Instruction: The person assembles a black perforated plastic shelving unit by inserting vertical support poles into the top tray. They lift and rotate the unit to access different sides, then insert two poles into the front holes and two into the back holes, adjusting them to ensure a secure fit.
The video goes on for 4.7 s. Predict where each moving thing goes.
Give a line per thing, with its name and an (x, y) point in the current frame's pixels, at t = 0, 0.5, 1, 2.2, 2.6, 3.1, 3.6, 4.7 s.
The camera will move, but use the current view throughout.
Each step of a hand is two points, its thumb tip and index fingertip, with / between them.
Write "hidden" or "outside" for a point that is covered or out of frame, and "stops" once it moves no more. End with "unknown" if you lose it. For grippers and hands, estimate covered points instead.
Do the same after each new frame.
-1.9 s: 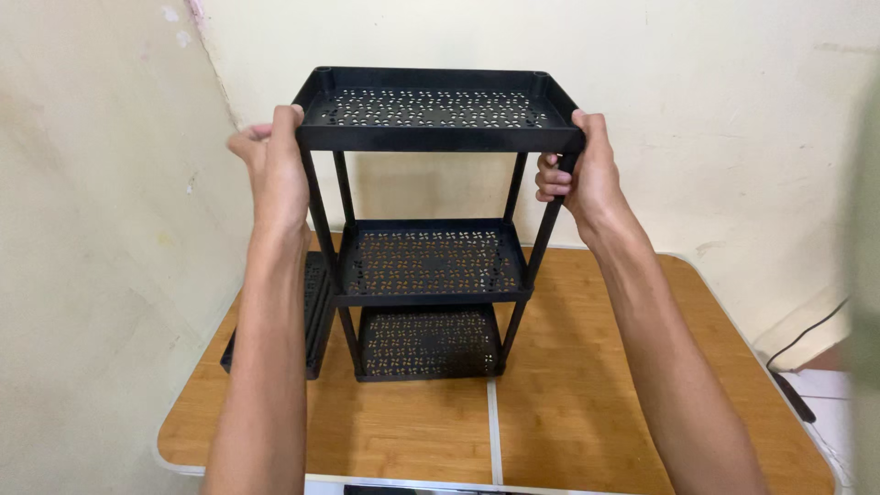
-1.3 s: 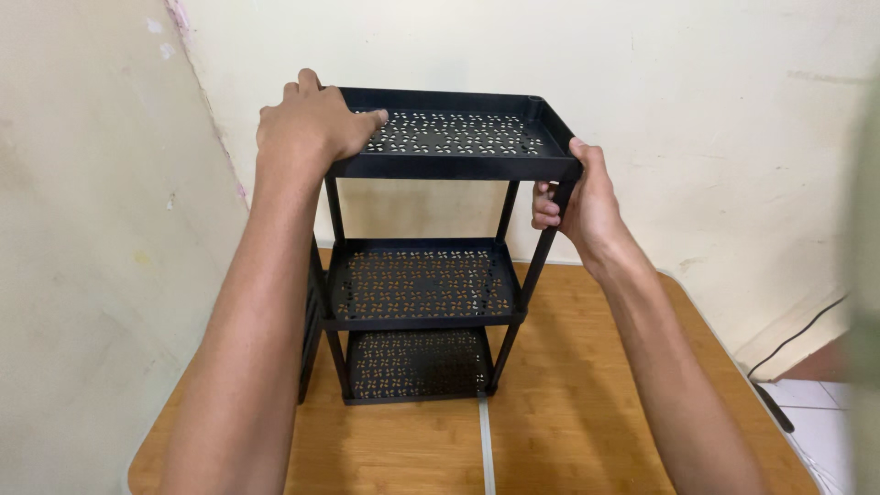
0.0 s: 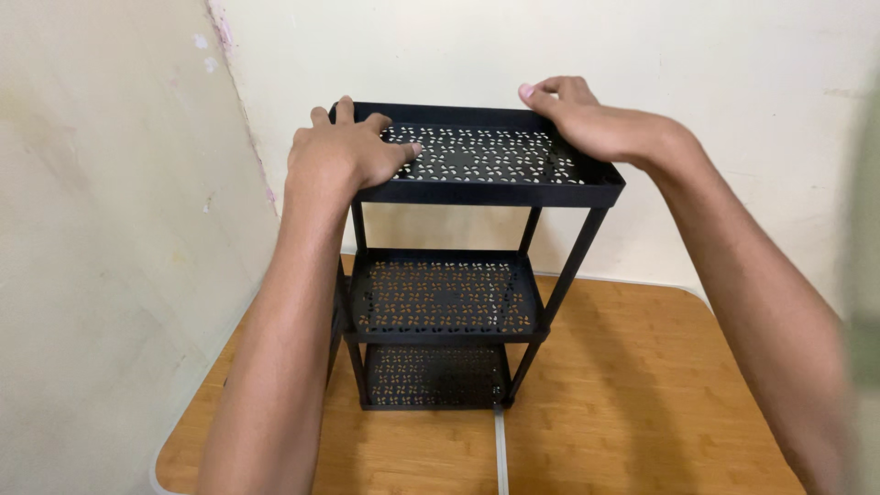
black three-tier plastic shelving unit: (450, 286) (451, 283) (455, 286) (450, 276) (452, 275) (459, 276) (456, 277) (583, 230)
left hand: (419, 147)/(384, 121) (422, 158)/(386, 119) (390, 80)/(372, 112) (393, 74)/(368, 89) (382, 89)/(365, 107) (353, 110)/(353, 141) (354, 109)/(353, 135) (445, 194)/(409, 166)
right hand: (530, 93)/(551, 85) (518, 105)/(525, 113) (512, 122)/(520, 131) (513, 139)/(538, 120) (515, 137)/(534, 123) (567, 103)/(558, 96) (535, 270)/(511, 287) (615, 199)/(619, 198)

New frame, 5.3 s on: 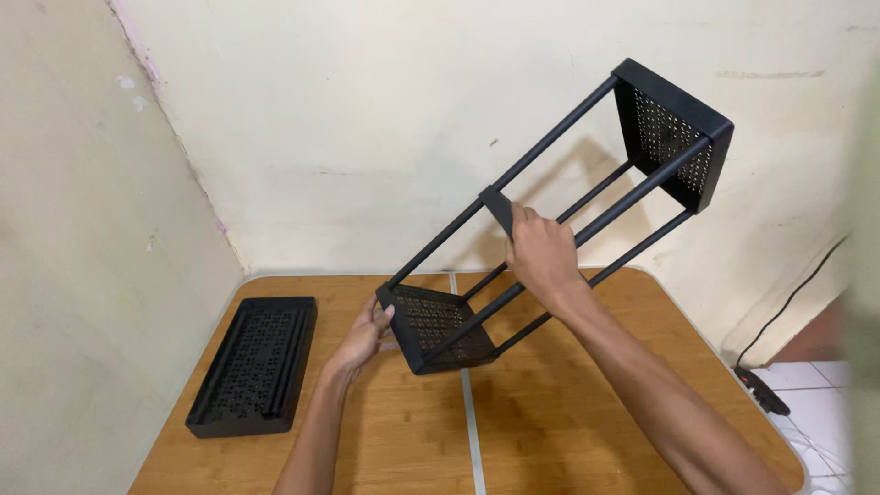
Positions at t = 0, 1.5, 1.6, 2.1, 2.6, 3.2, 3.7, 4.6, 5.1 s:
black three-tier plastic shelving unit: (539, 237) (476, 251) (468, 255) (426, 280) (383, 295) (385, 303) (388, 296) (385, 298) (386, 309)
left hand: (392, 307)/(380, 292) (408, 324)/(417, 264) (416, 323)/(416, 265) (345, 306)/(342, 296) (283, 310)/(273, 309) (319, 100)/(299, 92) (338, 107)/(294, 103) (319, 135)/(277, 129) (317, 115)/(288, 118)
right hand: (515, 232)/(518, 207) (569, 241)/(596, 239) (563, 241)/(565, 242) (516, 264)/(508, 264) (493, 261)/(489, 253) (425, 138)/(461, 120) (431, 136)/(462, 134) (436, 128)/(470, 119) (434, 143)/(465, 121)

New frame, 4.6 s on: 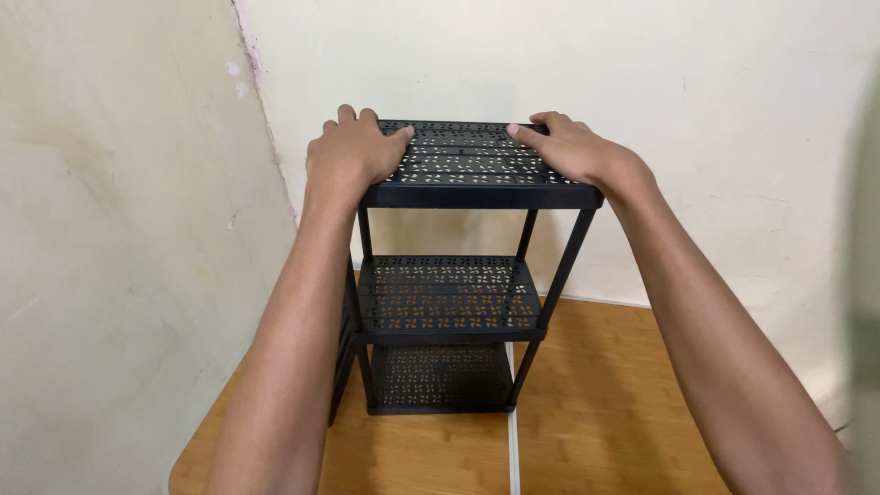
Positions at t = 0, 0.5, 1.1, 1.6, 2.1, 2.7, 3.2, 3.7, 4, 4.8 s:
left hand: (405, 133)/(368, 128) (409, 114)/(380, 118) (423, 142)/(387, 133) (390, 97)/(384, 94) (444, 253)/(430, 239) (431, 273)/(420, 255) (427, 273)/(417, 256) (428, 281)/(418, 261) (433, 285)/(418, 264) (356, 318)/(357, 293)
right hand: (512, 129)/(542, 125) (507, 144)/(537, 127) (520, 127)/(539, 121) (502, 140)/(516, 140) (499, 144)/(514, 138) (476, 278)/(471, 273) (459, 281)/(475, 258) (467, 296)/(472, 272) (471, 299)/(476, 273) (579, 323)/(571, 314)

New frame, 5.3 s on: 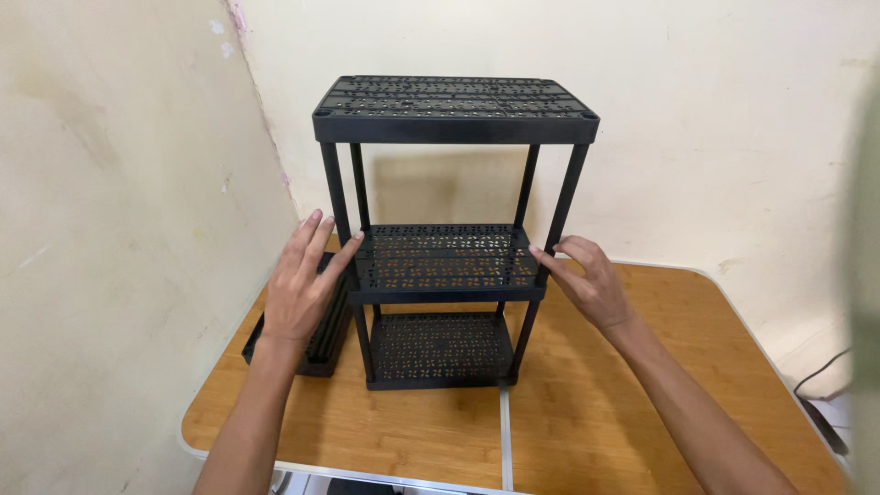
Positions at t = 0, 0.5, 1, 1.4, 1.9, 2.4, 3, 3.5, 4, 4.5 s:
black three-tier plastic shelving unit: (448, 253) (456, 291) (475, 241) (463, 239) (462, 265) (457, 260) (444, 235) stops
left hand: (323, 255)/(358, 231) (324, 240)/(360, 210) (365, 263)/(368, 249) (366, 259)/(366, 259) (387, 282)/(386, 268) (355, 242)/(364, 224) (385, 85)/(378, 110) (373, 84)/(370, 123) (339, 90)/(341, 129) (350, 86)/(349, 122)
right hand: (548, 268)/(533, 252) (551, 251)/(534, 226) (553, 266)/(543, 247) (531, 269)/(532, 251) (529, 279)/(532, 269) (547, 237)/(539, 210) (537, 84)/(532, 86) (556, 91)/(536, 120) (569, 99)/(544, 129) (567, 96)/(566, 137)

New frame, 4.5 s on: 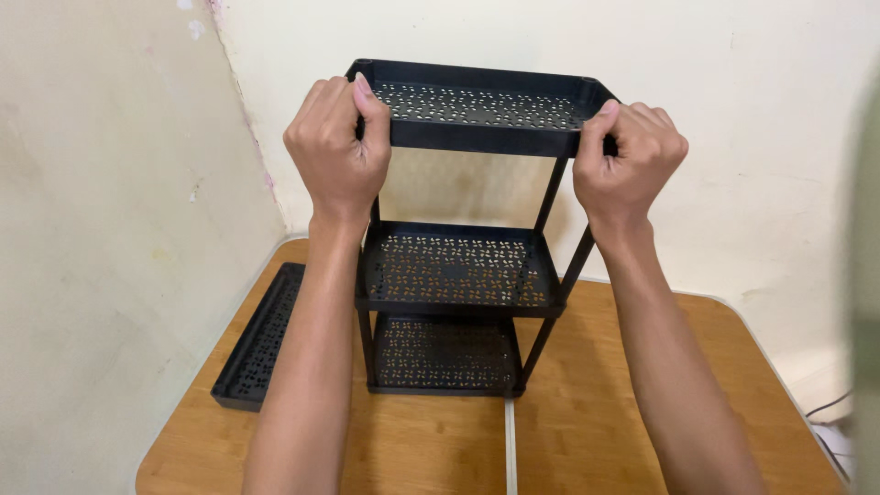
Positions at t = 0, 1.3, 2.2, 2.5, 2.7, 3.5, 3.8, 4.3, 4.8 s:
black three-tier plastic shelving unit: (461, 258) (464, 277) (464, 277) (464, 277) (464, 277) (462, 277) (471, 277) stops
black support pole: hidden (237, 353) (263, 329) (251, 305) (207, 233) (237, 18) (313, 13) (343, 0) outside
left hand: (361, 83)/(357, 126) (197, 349)/(182, 301) (264, 380)/(255, 370) (255, 354)/(244, 356) (246, 295)/(236, 297) (311, 98)/(300, 85) (356, 98)/(335, 85) (371, 116)/(341, 104) (368, 52)/(378, 13)
right hand: (611, 106)/(605, 152) (261, 322)/(228, 286) (303, 380)/(305, 355) (294, 365)/(278, 351) (284, 323)/(265, 317) (389, 163)/(424, 153) (419, 169)/(434, 149) (417, 142)/(446, 163) (437, 151)/(466, 162)

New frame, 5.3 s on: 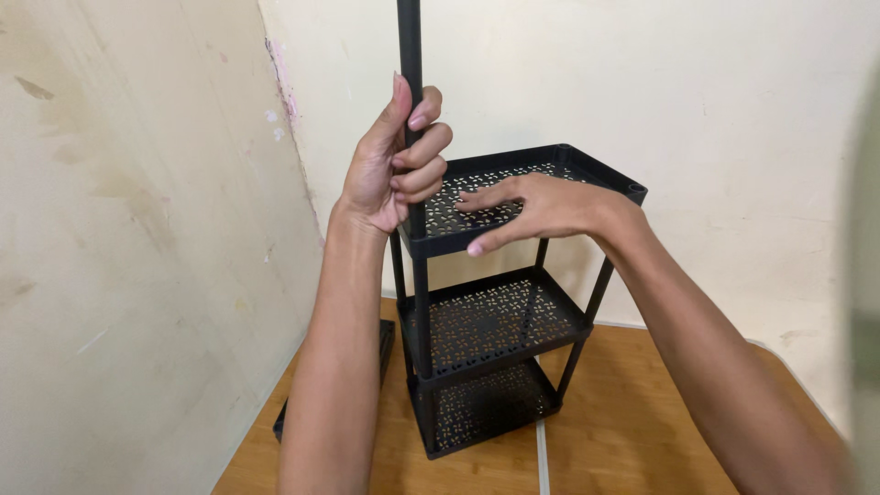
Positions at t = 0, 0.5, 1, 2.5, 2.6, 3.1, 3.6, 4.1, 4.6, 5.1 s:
black support pole: (413, 103) (398, 108) (397, 109) (398, 109) (394, 109) (381, 110) (384, 105) (384, 112) (375, 118) (375, 107)
left hand: (393, 73)/(414, 131) (404, 83)/(414, 137) (391, 77)/(397, 135) (377, 62)/(393, 129) (381, 64)/(394, 128) (380, 60)/(393, 121) (383, 72)/(390, 132) (362, 69)/(380, 142) (374, 85)/(385, 145) (355, 80)/(370, 141)
right hand: (476, 262)/(469, 209) (480, 251)/(465, 205) (460, 257)/(468, 206) (540, 184)/(554, 182) (538, 184)/(557, 181) (534, 185)/(557, 178) (529, 185)/(556, 180) (530, 189)/(553, 182) (530, 187)/(551, 181) (529, 199)/(545, 180)

